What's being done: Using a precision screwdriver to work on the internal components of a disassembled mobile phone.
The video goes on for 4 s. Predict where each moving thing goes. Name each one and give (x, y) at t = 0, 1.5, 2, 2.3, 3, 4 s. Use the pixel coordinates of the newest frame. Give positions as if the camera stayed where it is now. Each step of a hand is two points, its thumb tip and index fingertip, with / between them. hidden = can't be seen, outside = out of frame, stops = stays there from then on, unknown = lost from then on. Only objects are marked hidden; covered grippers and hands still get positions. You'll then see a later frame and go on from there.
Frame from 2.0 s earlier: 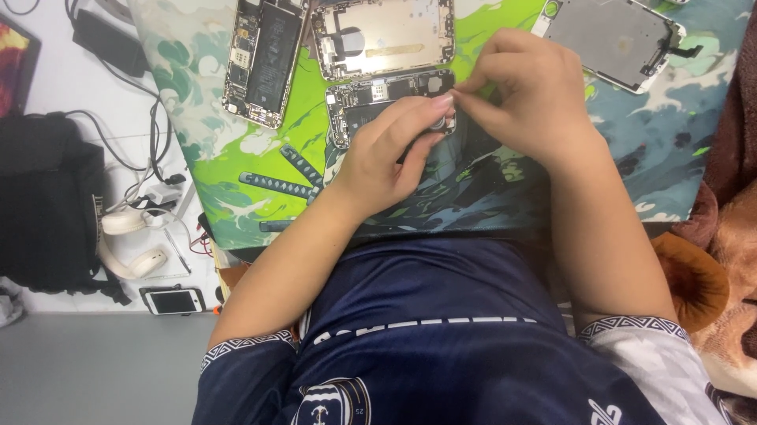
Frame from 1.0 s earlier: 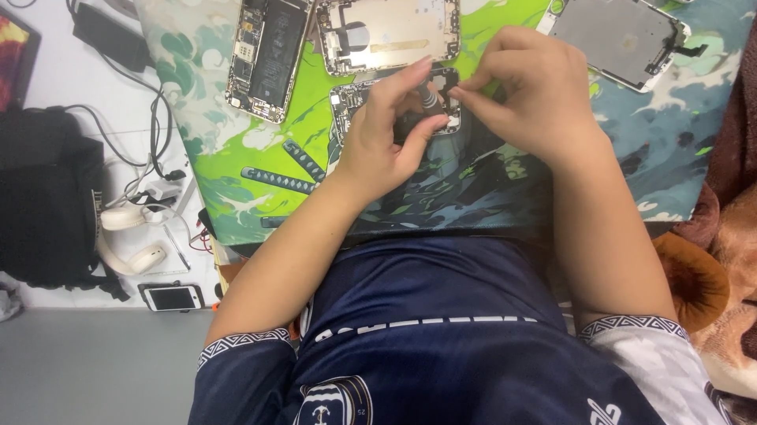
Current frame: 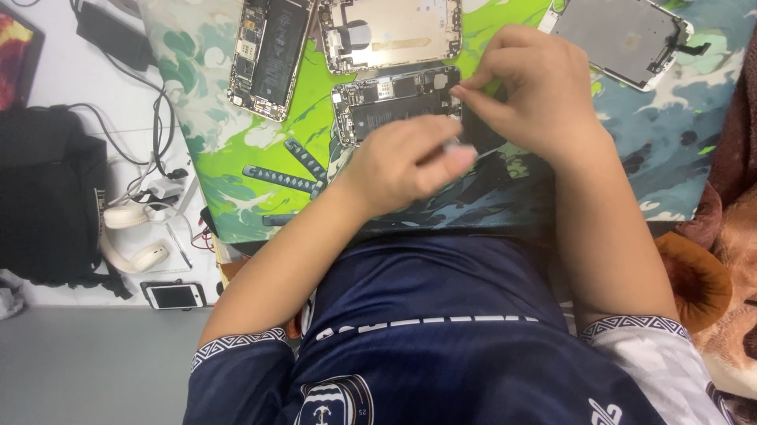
silver precision screwdriver: (454, 148) (420, 106) (409, 99) (419, 97) (457, 117) hidden
left hand: (464, 166)/(454, 132) (430, 123)/(406, 79) (423, 116)/(381, 78) (435, 113)/(408, 69) (453, 114)/(464, 94) (433, 150)/(473, 115)
right hand: (457, 85)/(476, 91) (455, 88)/(472, 91) (439, 106)/(444, 102) (478, 61)/(480, 66) (466, 74)/(473, 76) (456, 73)/(472, 80)

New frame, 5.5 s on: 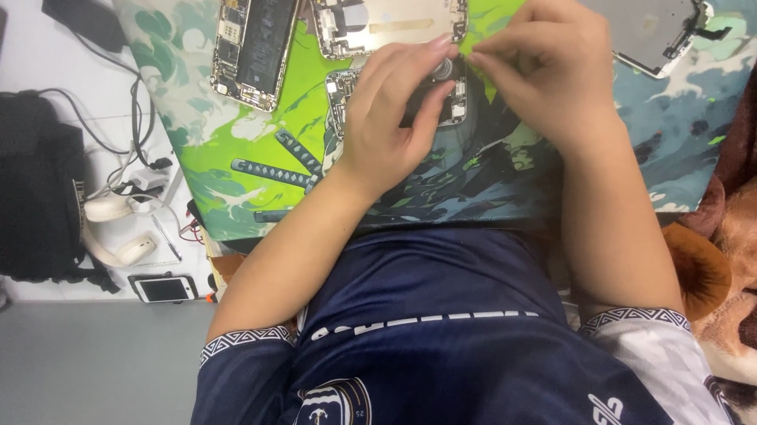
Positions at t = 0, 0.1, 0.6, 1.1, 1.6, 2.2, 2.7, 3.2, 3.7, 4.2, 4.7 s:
silver precision screwdriver: (442, 70) (443, 71) (446, 73) (469, 97) (453, 79) (420, 81) (446, 97) (465, 129) (455, 115) (443, 105) (428, 84)
left hand: (450, 82)/(444, 48) (451, 83)/(445, 49) (452, 83)/(448, 52) (443, 131)/(497, 105) (456, 90)/(456, 62) (431, 94)/(409, 51) (451, 111)/(448, 82) (444, 149)/(488, 140) (421, 144)/(464, 128) (449, 119)/(448, 91) (441, 100)/(405, 55)
right hand: (472, 48)/(481, 57) (464, 51)/(477, 59) (462, 51)/(475, 59) (476, 55)/(494, 64) (464, 56)/(473, 59) (467, 55)/(478, 60) (459, 73)/(476, 72) (458, 73)/(480, 74) (459, 72)/(480, 74) (461, 72)/(478, 74) (451, 93)/(461, 85)

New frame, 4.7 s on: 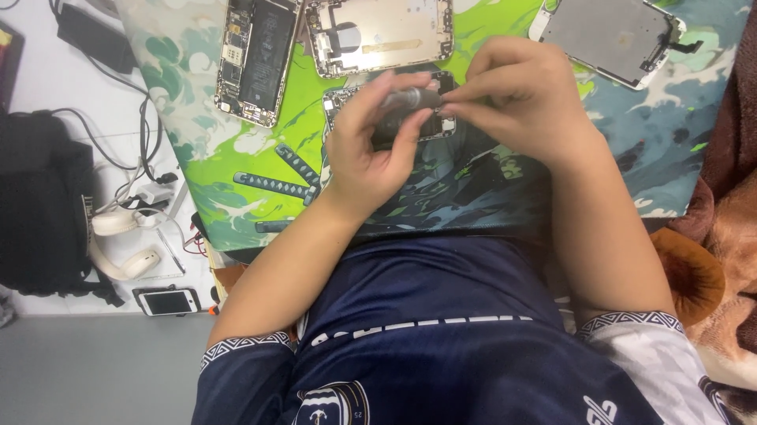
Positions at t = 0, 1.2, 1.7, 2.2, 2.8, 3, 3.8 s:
silver precision screwdriver: (414, 99) (448, 138) (446, 142) (448, 140) (413, 107) (412, 109) (399, 100)
left hand: (428, 114)/(390, 74) (431, 149)/(460, 144) (419, 160)/(459, 149) (440, 157)/(463, 145) (424, 122)/(391, 88) (424, 125)/(384, 94) (406, 111)/(361, 80)
right hand: (439, 106)/(448, 99) (444, 92)/(474, 97) (447, 90)/(475, 93) (448, 90)/(472, 97) (437, 121)/(451, 107) (440, 113)/(453, 108) (430, 113)/(445, 108)

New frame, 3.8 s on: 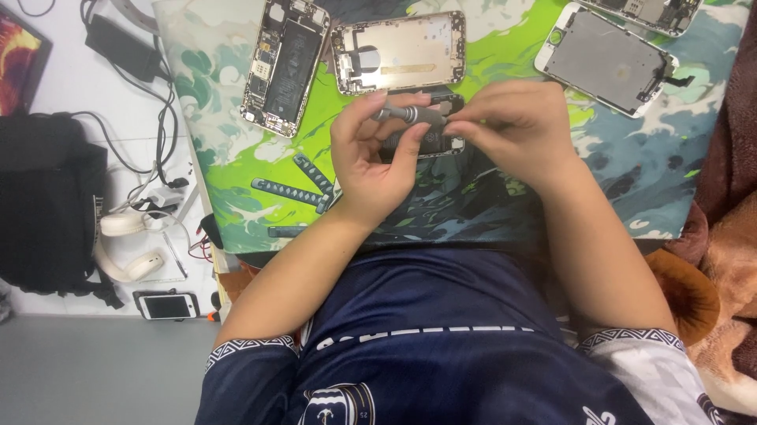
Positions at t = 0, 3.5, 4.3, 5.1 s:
silver precision screwdriver: (416, 116) (448, 147) hidden hidden
left hand: (422, 127)/(384, 97) (457, 136)/(455, 114) (443, 167)/(481, 147) (448, 144)/(482, 120)
right hand: (442, 129)/(456, 126) (507, 94)/(535, 102) (465, 95)/(485, 112) (476, 102)/(488, 113)

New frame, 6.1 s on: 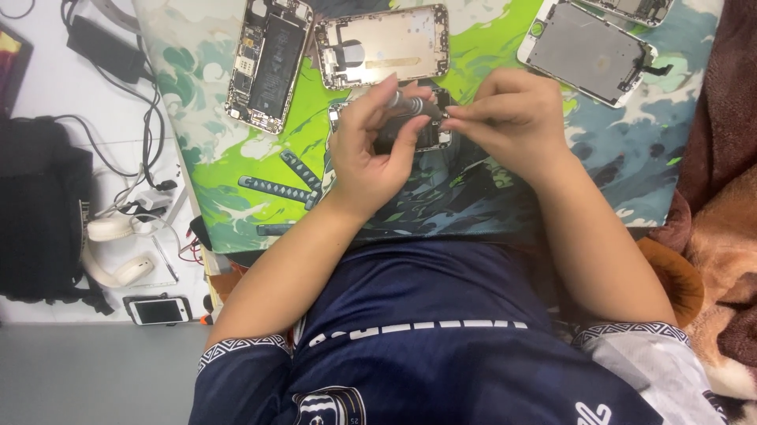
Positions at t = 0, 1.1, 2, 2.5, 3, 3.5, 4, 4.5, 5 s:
silver precision screwdriver: (418, 106) (409, 95) (431, 105) (457, 115) (455, 116) (432, 105) (437, 108) (442, 111) (417, 108)
left hand: (423, 121)/(392, 81) (418, 110)/(391, 73) (434, 116)/(431, 90) (441, 131)/(461, 114) (430, 141)/(472, 117) (441, 117)/(432, 88) (444, 123)/(453, 99) (447, 119)/(444, 97) (431, 118)/(402, 77)
right hand: (443, 123)/(452, 113) (467, 95)/(472, 103) (443, 143)/(469, 142) (445, 137)/(474, 142) (447, 133)/(480, 139) (454, 132)/(470, 125) (449, 122)/(469, 127) (446, 126)/(469, 126) (451, 114)/(459, 115)

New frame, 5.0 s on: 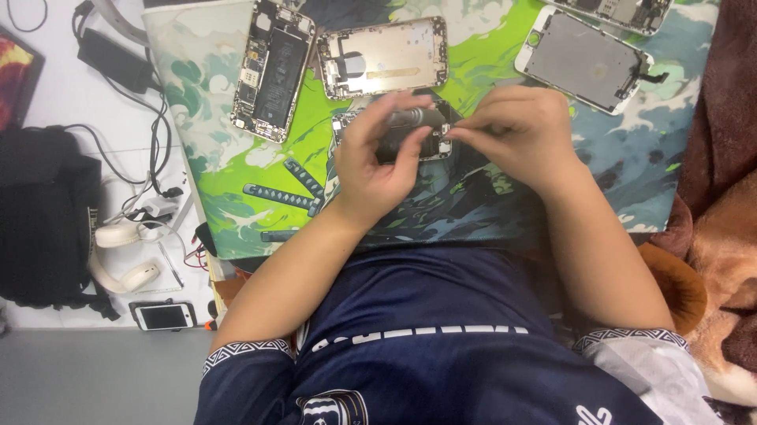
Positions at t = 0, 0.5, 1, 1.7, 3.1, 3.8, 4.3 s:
silver precision screwdriver: (416, 118) (423, 127) (281, 73) (264, 60) (359, 95) (381, 99) (419, 122)
left hand: (430, 127)/(401, 88) (436, 135)/(417, 106) (285, 82)/(215, 67) (264, 66)/(204, 52) (375, 101)/(351, 72) (393, 110)/(362, 80) (413, 128)/(432, 117)
right hand: (450, 122)/(458, 123) (448, 122)/(454, 121) (438, 98)/(444, 106) (417, 19)/(425, 32) (414, 169)/(428, 106) (417, 104)/(424, 102) (424, 107)/(439, 118)

